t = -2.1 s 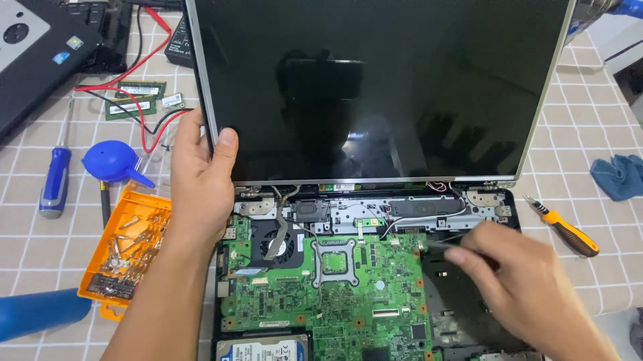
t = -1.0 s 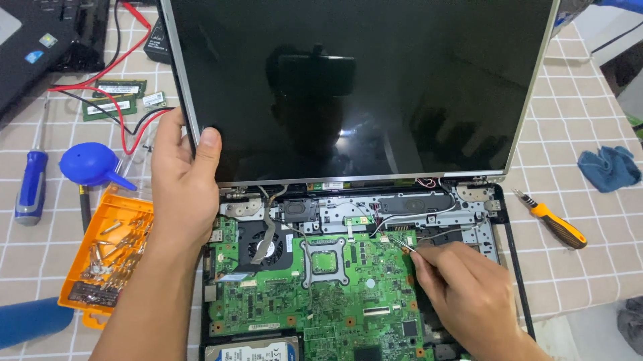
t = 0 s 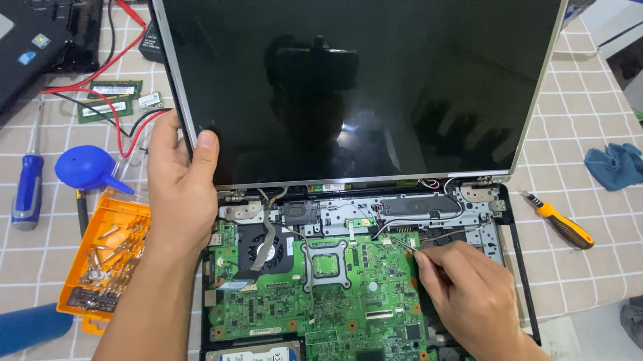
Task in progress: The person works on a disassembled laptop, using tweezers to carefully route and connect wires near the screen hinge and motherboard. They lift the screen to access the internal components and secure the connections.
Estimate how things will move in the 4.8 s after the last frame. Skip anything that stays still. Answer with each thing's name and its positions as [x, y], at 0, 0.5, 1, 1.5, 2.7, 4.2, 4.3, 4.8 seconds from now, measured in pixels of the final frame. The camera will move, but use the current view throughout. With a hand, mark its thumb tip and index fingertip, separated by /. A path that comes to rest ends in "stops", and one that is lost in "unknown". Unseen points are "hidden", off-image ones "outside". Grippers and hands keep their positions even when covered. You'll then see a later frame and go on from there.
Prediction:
laptop screen lid: [360, 85] [357, 87] [354, 77] stops
metal tweezers: [412, 250] [422, 274] [408, 265] [400, 253] [405, 252] [408, 227] [412, 224] [414, 224]
thin white and black wires: [420, 221] [420, 221] [420, 221] [420, 221] [420, 221] [388, 226] [391, 225] [398, 232]
right hand: [418, 257]/[425, 264] [413, 265]/[418, 275] [402, 265]/[405, 252] [402, 265]/[402, 272] [397, 255]/[409, 294] [396, 237]/[428, 249] [400, 232]/[434, 247] [408, 243]/[422, 242]

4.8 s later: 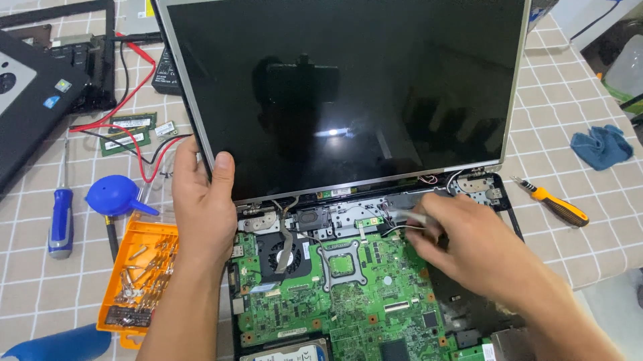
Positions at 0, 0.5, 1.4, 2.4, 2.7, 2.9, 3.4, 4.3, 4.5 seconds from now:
laptop screen lid: [351, 90] [350, 92] [353, 91] [350, 95] [348, 96] [349, 97] [348, 95] [342, 105] [341, 111]
metal tweezers: [418, 218] [381, 192] [416, 241] [435, 202] [433, 209] [441, 226] [446, 203] [441, 223] [433, 243]
thin white and black wires: [404, 227] [391, 223] [407, 219] [418, 215] [415, 220] [416, 220] [405, 217] stops
left hand: [223, 154]/[215, 133] [223, 153]/[214, 131] [224, 153]/[214, 130] [224, 153]/[214, 131] [223, 153]/[214, 132] [224, 152]/[215, 131] [224, 152]/[214, 131] [235, 150]/[228, 127] [239, 154]/[235, 130]
right hand: [415, 236]/[427, 234] [384, 228]/[404, 206] [398, 245]/[420, 244] [421, 215]/[457, 216] [423, 219]/[451, 216] [422, 226]/[460, 226] [424, 223]/[471, 231] [427, 225]/[466, 241] [419, 227]/[445, 239]

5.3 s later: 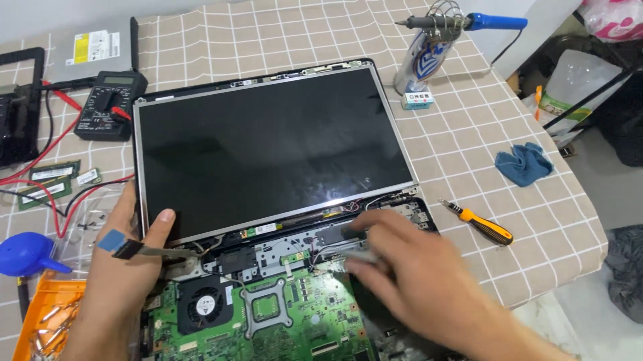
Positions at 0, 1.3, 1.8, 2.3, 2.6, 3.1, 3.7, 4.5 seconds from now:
metal tweezers: [362, 257] [456, 156] [458, 155] [460, 153] [461, 137] [452, 143] [459, 136] [435, 139]
thin white and black wires: [337, 246] [337, 246] [337, 246] [356, 249] [357, 245] [373, 238] [366, 239] [366, 239]
left hand: [169, 209]/[156, 168] [223, 253]/[230, 238] [384, 224]/[364, 209] [373, 221]/[366, 208] [367, 215]/[368, 204] [380, 213]/[378, 205] [403, 174]/[418, 159] [400, 211]/[418, 149]
right hand: [353, 260]/[387, 267] [458, 158]/[446, 160] [451, 159]/[456, 158] [444, 162]/[449, 160] [449, 149]/[446, 154] [445, 155]/[446, 158] [449, 142]/[446, 145] [431, 147]/[429, 151]

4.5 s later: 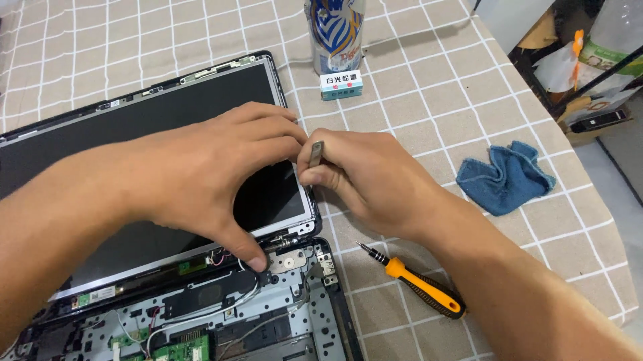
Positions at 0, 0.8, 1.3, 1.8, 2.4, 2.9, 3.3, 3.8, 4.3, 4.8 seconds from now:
metal tweezers: [315, 157] [339, 142] [348, 137] [334, 154] [309, 179] [348, 152] [330, 150] [316, 166] [318, 146] [312, 152]
left hand: [262, 273]/[301, 169] [275, 268]/[300, 169] [274, 269]/[299, 170] [271, 270]/[297, 165] [270, 276]/[296, 152] [270, 277]/[293, 154] [270, 277]/[293, 153] [270, 278]/[292, 153] [272, 271]/[292, 142] [272, 272]/[291, 147]
right hand: [305, 172]/[309, 176] [315, 162]/[311, 160] [326, 151]/[323, 154] [314, 172]/[307, 167] [313, 190]/[303, 185] [329, 158]/[323, 155] [312, 163]/[311, 152] [300, 175]/[306, 166] [300, 154]/[311, 149] [297, 161]/[309, 160]

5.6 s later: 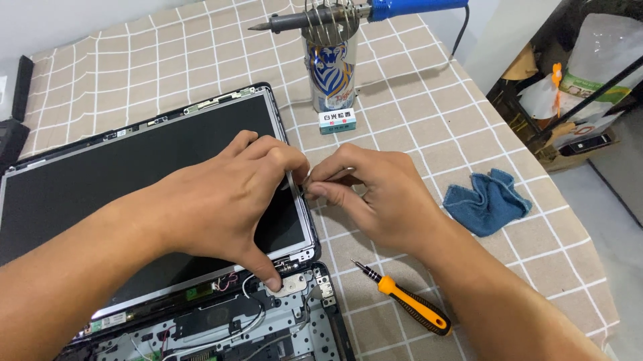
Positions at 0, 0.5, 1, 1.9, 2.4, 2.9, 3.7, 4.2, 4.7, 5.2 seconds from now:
metal tweezers: [334, 178] [339, 175] [323, 192] [329, 191] [338, 185] [334, 184] [330, 182] [328, 182] [329, 167] [318, 174]
left hand: [277, 294]/[295, 178] [278, 295]/[295, 177] [279, 296]/[295, 185] [278, 294]/[301, 197] [279, 295]/[296, 196] [279, 296]/[295, 196] [274, 297]/[295, 188] [270, 290]/[303, 188] [275, 216]/[293, 172] [281, 212]/[288, 178]
right hand: [314, 189]/[319, 185] [318, 188]/[323, 186] [315, 199]/[316, 196] [316, 198]/[316, 195] [318, 203]/[317, 198] [323, 223]/[320, 218] [312, 193]/[324, 191] [313, 186]/[322, 188] [311, 176]/[317, 175] [303, 181]/[307, 180]

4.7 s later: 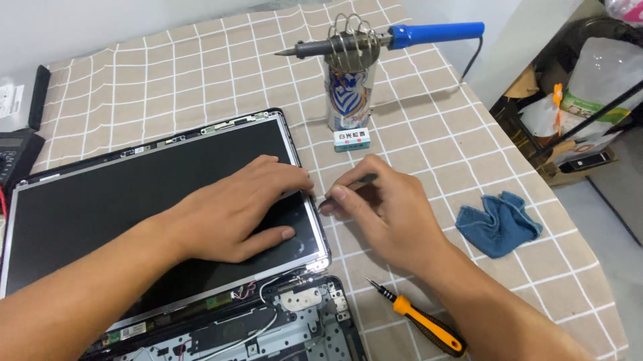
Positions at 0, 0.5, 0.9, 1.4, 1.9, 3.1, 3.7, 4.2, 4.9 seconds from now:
metal tweezers: [350, 188] [337, 194] [337, 198] [341, 191] [344, 186] [332, 205] [311, 199] [340, 193] [330, 202]
left hand: [294, 233]/[313, 190] [300, 229]/[307, 196] [301, 231]/[305, 195] [301, 215]/[303, 185] [304, 216]/[306, 183] [302, 218]/[302, 185] [298, 215]/[295, 180] stops
right hand: [333, 195]/[337, 195] [324, 200]/[326, 199] [324, 203]/[324, 201] [326, 196]/[324, 191] [329, 194]/[324, 187] [327, 211]/[322, 202] [324, 208]/[320, 202] [330, 195]/[330, 188] [317, 210]/[321, 198]

